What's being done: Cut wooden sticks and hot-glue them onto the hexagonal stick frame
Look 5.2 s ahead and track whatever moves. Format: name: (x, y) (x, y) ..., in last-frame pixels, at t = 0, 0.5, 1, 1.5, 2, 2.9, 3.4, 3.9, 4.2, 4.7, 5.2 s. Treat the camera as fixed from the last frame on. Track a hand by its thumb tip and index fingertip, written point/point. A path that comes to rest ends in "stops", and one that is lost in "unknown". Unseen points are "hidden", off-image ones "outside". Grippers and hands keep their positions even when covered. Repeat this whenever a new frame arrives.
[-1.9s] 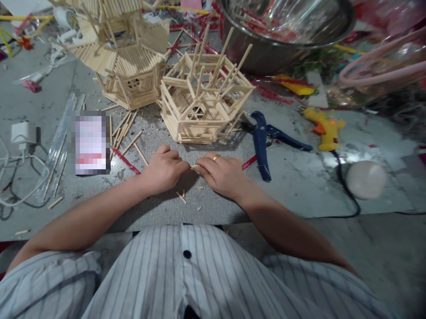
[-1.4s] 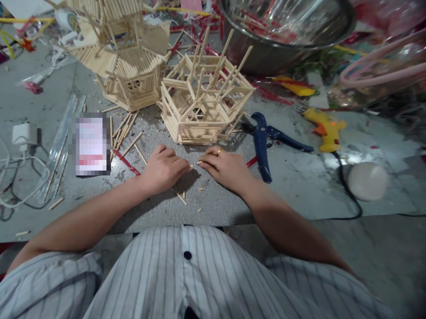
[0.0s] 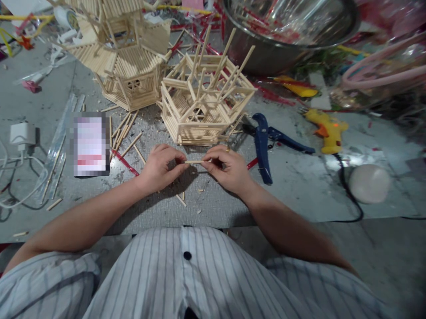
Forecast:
left hand: (187, 164)/(183, 164) (186, 162)/(184, 163) (184, 160)/(184, 164) (184, 160)/(182, 166) (181, 156)/(179, 163) (177, 158)/(184, 157) (180, 162)/(187, 156) (188, 164)/(187, 164) stops

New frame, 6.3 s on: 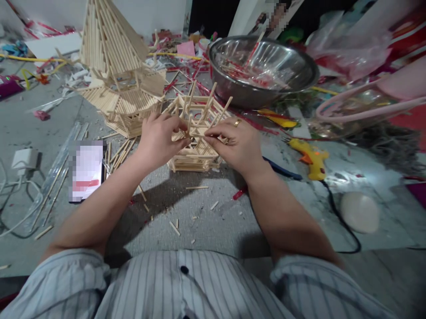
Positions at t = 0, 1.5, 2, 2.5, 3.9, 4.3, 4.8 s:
short wooden stick: (197, 136) (201, 136) (204, 137) (203, 135) (181, 133) (199, 140) (180, 121)
left hand: (188, 138)/(183, 133) (190, 135)/(189, 144) (193, 135)/(191, 143) (193, 133)/(190, 141) (171, 134)/(171, 137) (197, 145)/(189, 145) (175, 126)/(178, 121)
right hand: (203, 135)/(201, 136) (204, 139)/(199, 137) (213, 134)/(212, 128) (205, 138)/(205, 133) (201, 138)/(196, 132) (203, 146)/(196, 140) (313, 152)/(323, 161)

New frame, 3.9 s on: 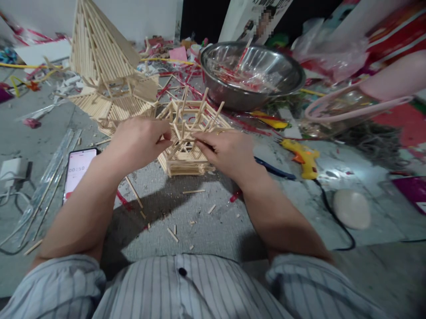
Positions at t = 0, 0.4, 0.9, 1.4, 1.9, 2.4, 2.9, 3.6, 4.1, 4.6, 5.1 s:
short wooden stick: (176, 138) (194, 146) (173, 127) (169, 127) (170, 129) (173, 130) (174, 131) (173, 129) (175, 129) stops
yellow hot glue gun: (303, 156) (303, 156) (303, 155) (332, 132) (250, 158) (229, 153) (227, 152) (250, 147) stops
left hand: (166, 140)/(165, 143) (191, 150)/(184, 150) (168, 133)/(171, 127) (163, 131)/(163, 133) (163, 130)/(164, 133) (163, 126)/(167, 132) (164, 127)/(169, 133) (164, 127)/(170, 134) (166, 127)/(171, 134) (169, 128)/(174, 133) (169, 129)/(175, 132)
right hand: (195, 142)/(191, 137) (198, 151)/(190, 145) (305, 153)/(315, 161) (308, 150)/(323, 146) (230, 174)/(232, 166) (220, 167)/(216, 159) (216, 166)/(214, 159) (234, 159)/(237, 161) (239, 162)/(240, 162) stops

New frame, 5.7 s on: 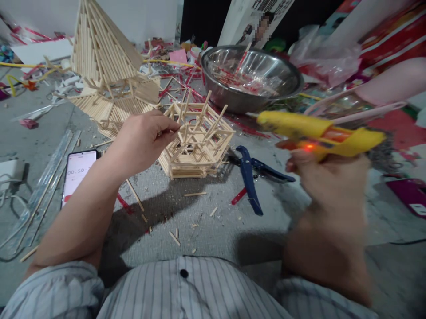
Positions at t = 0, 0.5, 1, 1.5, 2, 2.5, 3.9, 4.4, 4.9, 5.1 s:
short wooden stick: (182, 133) (190, 144) (199, 152) (202, 151) (196, 143) (195, 143) (198, 141) (198, 141) (193, 143) (193, 143)
yellow hot glue gun: (319, 136) (301, 156) (297, 164) stops
left hand: (173, 132)/(180, 137) (181, 142)/(183, 147) (189, 151)/(189, 153) (191, 154)/(188, 151) (175, 152)/(173, 140) (180, 150)/(180, 134) (186, 141)/(182, 139) (188, 142)/(182, 139) (162, 126)/(166, 120) (161, 132)/(171, 135)
right hand: (286, 144)/(282, 152) (292, 152)/(301, 167) (245, 147)/(243, 141) (206, 151)/(205, 154) (205, 144)/(205, 147) (204, 144)/(204, 147) (207, 143)/(209, 144) (218, 140)/(212, 140) (220, 141)/(209, 142) (208, 150)/(196, 147)

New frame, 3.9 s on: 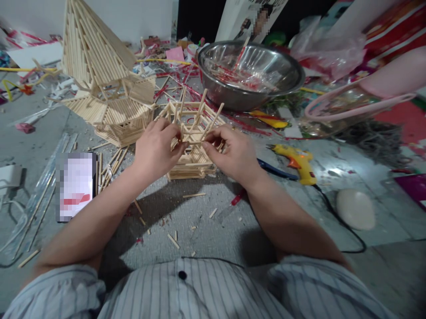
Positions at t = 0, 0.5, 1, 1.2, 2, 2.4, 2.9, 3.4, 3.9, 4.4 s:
hexagonal stick frame: (192, 140) (192, 140) (192, 140) (192, 140) (192, 140) (192, 140) (192, 140) (191, 147) (189, 168) (190, 176)
left hand: (183, 142)/(179, 140) (184, 142)/(179, 140) (156, 127)/(161, 121) (156, 134)/(166, 136) (163, 146)/(174, 148) (163, 145)/(174, 147) (160, 141)/(166, 143) (160, 161)/(158, 164) (146, 164)/(145, 156) (142, 168)/(143, 154)
right hand: (204, 144)/(206, 144) (215, 140)/(209, 140) (217, 141)/(206, 143) (205, 151)/(193, 148) (199, 153)/(186, 145) (200, 152)/(186, 145) (239, 131)/(222, 121) (228, 140)/(216, 132) (226, 174)/(217, 164) (217, 199)/(216, 187)

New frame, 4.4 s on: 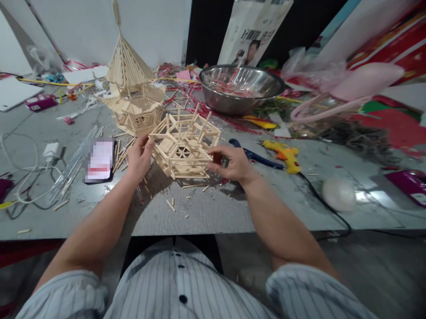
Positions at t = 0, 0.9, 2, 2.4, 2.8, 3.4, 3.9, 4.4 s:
short wooden stick: (192, 186) (192, 186) (192, 186) (192, 186) (192, 186) (192, 186) (193, 184) (196, 179)
left hand: (152, 138)/(153, 135) (169, 156)/(168, 139) (172, 154)/(174, 142) (178, 161)/(179, 141) (166, 152)/(166, 146) (181, 168)/(177, 171) (188, 189)/(183, 184) (187, 182)/(184, 182)
right hand: (206, 164)/(206, 158) (202, 160)/(203, 149) (204, 154)/(205, 144) (205, 161)/(199, 145) (215, 155)/(211, 154) (203, 185)/(200, 185) (199, 188)/(199, 188) (195, 183)/(194, 183)

